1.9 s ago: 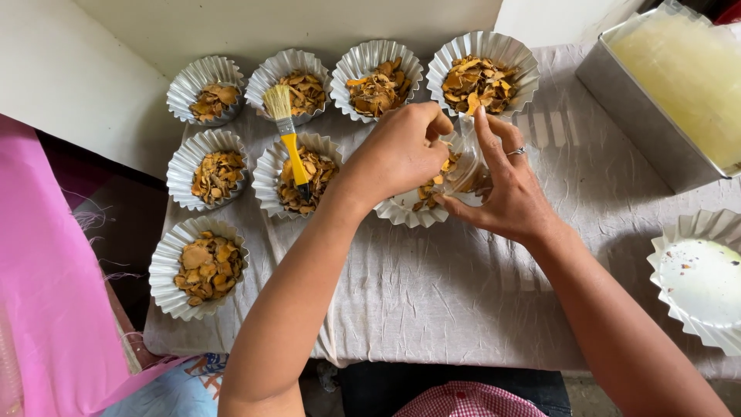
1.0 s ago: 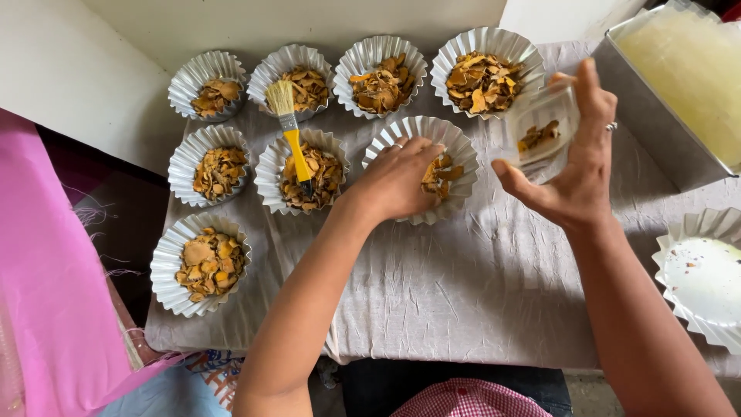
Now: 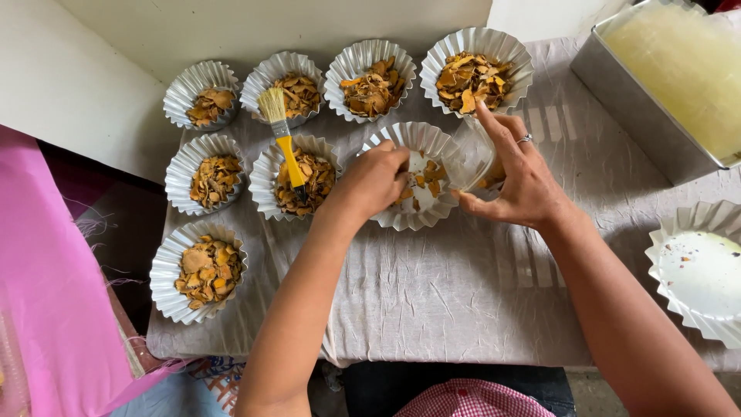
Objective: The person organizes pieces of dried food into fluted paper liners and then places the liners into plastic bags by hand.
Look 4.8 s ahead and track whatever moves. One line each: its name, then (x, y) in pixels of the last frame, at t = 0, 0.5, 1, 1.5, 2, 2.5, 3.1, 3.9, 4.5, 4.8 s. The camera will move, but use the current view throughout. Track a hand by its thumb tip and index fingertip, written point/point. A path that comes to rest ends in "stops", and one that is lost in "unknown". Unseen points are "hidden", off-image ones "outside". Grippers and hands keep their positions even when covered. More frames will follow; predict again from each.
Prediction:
clear plastic bag: (477, 160) (462, 164) (464, 160) (485, 150) (481, 150) (476, 157) (468, 162) (497, 139) (490, 143) (485, 144)
left hand: (399, 180)/(404, 178) (438, 149)/(438, 150) (446, 140)/(461, 122) (400, 187)/(416, 183) (389, 205)/(400, 194) (387, 190)/(398, 189) (403, 164)/(412, 149) (408, 183)/(434, 175) (394, 183)/(414, 172) (402, 207)/(419, 199)
right hand: (456, 202)/(476, 105) (441, 203)/(464, 110) (444, 196)/(486, 100) (458, 180)/(511, 91) (455, 183)/(502, 94) (449, 193)/(492, 102) (442, 201)/(477, 109) (470, 172)/(531, 81) (463, 176)/(526, 85) (459, 177)/(516, 88)

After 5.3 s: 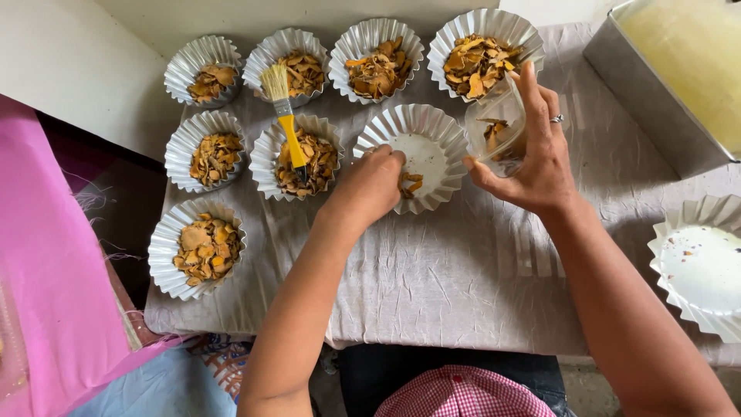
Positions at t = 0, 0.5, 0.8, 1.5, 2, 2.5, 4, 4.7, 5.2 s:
clear plastic bag: (494, 127) (493, 130) (491, 132) (480, 146) stops
left hand: (381, 184)/(399, 175) (412, 190)/(424, 175) (409, 188)/(414, 182) (400, 191)/(417, 187) (409, 158)/(413, 155) (471, 131)/(465, 145) (379, 189)/(400, 183) (394, 175)/(400, 178) (464, 126)/(464, 125)
right hand: (466, 162)/(530, 71) (464, 165)/(525, 73) (463, 168)/(523, 74) (456, 179)/(502, 88) (452, 181)/(491, 91) (449, 183)/(495, 91) (455, 178)/(503, 85) (451, 182)/(497, 88) (450, 182)/(507, 89)

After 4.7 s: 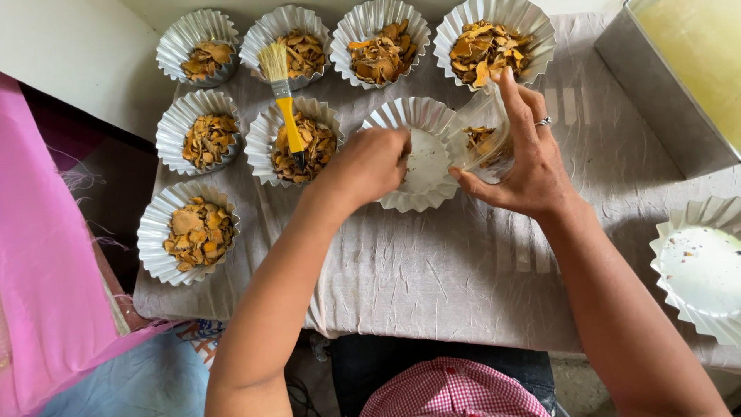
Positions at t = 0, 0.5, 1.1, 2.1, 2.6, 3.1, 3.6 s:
clear plastic bag: (482, 136) (483, 138) (480, 138) (477, 144) (467, 188) (467, 185) (464, 192)
left hand: (395, 165)/(401, 168) (471, 115)/(471, 115) (381, 179)/(398, 179) (474, 175)/(465, 144) (456, 204)/(458, 180) (435, 199)/(435, 195) (458, 177)/(446, 171)
right hand: (454, 174)/(507, 77) (452, 174)/(518, 78) (452, 176)/(512, 78) (441, 172)/(522, 80) (488, 153)/(458, 150) (500, 150)/(466, 137) (464, 167)/(461, 163)

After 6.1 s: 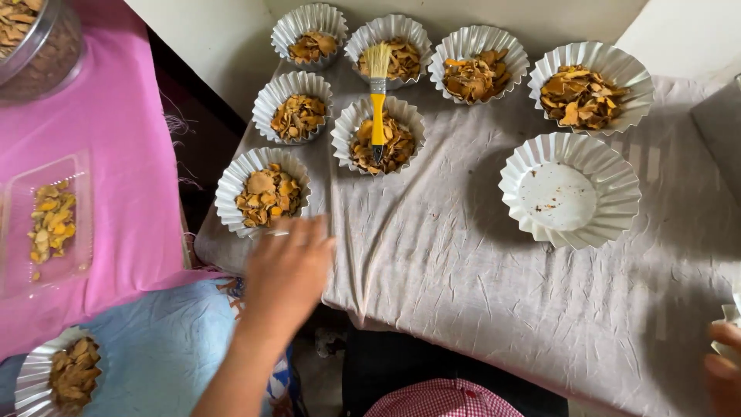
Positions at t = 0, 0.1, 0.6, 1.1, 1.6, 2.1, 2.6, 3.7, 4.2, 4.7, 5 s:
fluted metal tin: (570, 189) (570, 189) (576, 195) (610, 213) (620, 195) stops
fluted metal tin of dried slices: (263, 192) (263, 192) (302, 258) (469, 176) (478, 159) (478, 159) (478, 159) (478, 159) (479, 154) (486, 152) (486, 152)
fluted metal tin of dried slices: (60, 375) (60, 375) (60, 375) (60, 375) (60, 375) (60, 375) (72, 360) (279, 181) (265, 186) stops
large dried slice: (261, 183) (261, 183) (297, 254) (456, 168) (464, 151) stops
left hand: (331, 246)/(322, 216) (288, 257)/(272, 221) (331, 302)/(326, 304) (472, 221)/(482, 221) (371, 221)/(371, 215) (139, 363)/(125, 327) (107, 361)/(93, 326) (332, 211)/(307, 200) (465, 197)/(468, 191) (382, 121)/(385, 114) (360, 127)/(374, 113)
right hand: (715, 362)/(712, 330) (655, 348)/(665, 313) (560, 261)/(564, 230) (582, 288)/(597, 254) (587, 282)/(599, 262) (582, 288)/(594, 265) (581, 289)/(590, 267) (574, 290)/(581, 268) (583, 278)/(574, 258) (585, 274)/(593, 253) (590, 272)/(595, 253)

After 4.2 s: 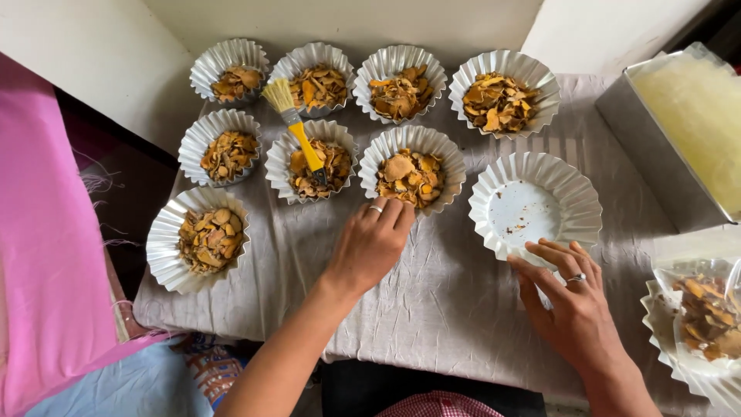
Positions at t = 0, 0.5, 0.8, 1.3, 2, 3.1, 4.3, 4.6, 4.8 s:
yellow-handled brush: (298, 130) (298, 130) (296, 129) (237, 137) (307, 153) (358, 169) (327, 158) (373, 172) (357, 164)
large dried slice: (398, 166) (399, 167) (399, 167) (399, 167) (399, 167) (448, 158) hidden hidden (528, 218)
round dried slice: hidden hidden hidden hidden hidden hidden (418, 150) (442, 151) (474, 151)
left hand: (405, 215)/(406, 209) (310, 152)/(311, 144) (293, 157)/(305, 142) (255, 133)/(242, 124) (329, 143)/(317, 130) (386, 161)/(393, 148) (355, 148)/(355, 132) (397, 163)/(402, 150) (380, 158)/(380, 146)
right hand: (527, 277)/(514, 259) (526, 273)/(529, 253) (530, 271)/(531, 253) (511, 277)/(520, 244) (475, 195)/(474, 164) (450, 169)/(455, 154) (418, 157)/(424, 143) (447, 153)/(446, 141) (489, 163)/(491, 145)

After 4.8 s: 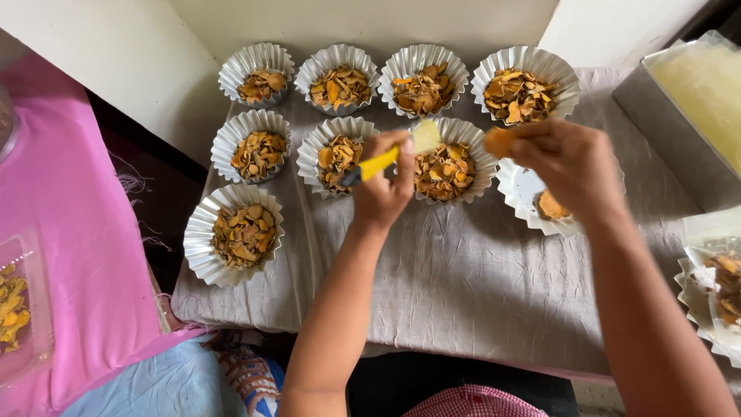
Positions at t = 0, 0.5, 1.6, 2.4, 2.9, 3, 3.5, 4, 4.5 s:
yellow-handled brush: (391, 155) (391, 151) (403, 158) (370, 148) (376, 146) (379, 148) (404, 154) (381, 149) (375, 148)
round dried slice: (499, 141) hidden hidden (528, 174) stops
left hand: (411, 150)/(409, 140) (409, 141)/(408, 131) (424, 152)/(424, 147) (392, 139)/(394, 134) (396, 137)/(395, 133) (399, 138)/(399, 134) (425, 148)/(429, 146) (399, 141)/(400, 136) (395, 140)/(397, 133)
right hand: (515, 152)/(516, 135) (459, 174)/(449, 158) (468, 150)/(466, 143) (533, 150)/(523, 145) (431, 191)/(436, 180) (435, 182)/(437, 178) (490, 144)/(484, 142) (519, 150)/(518, 136) (445, 168)/(443, 159)

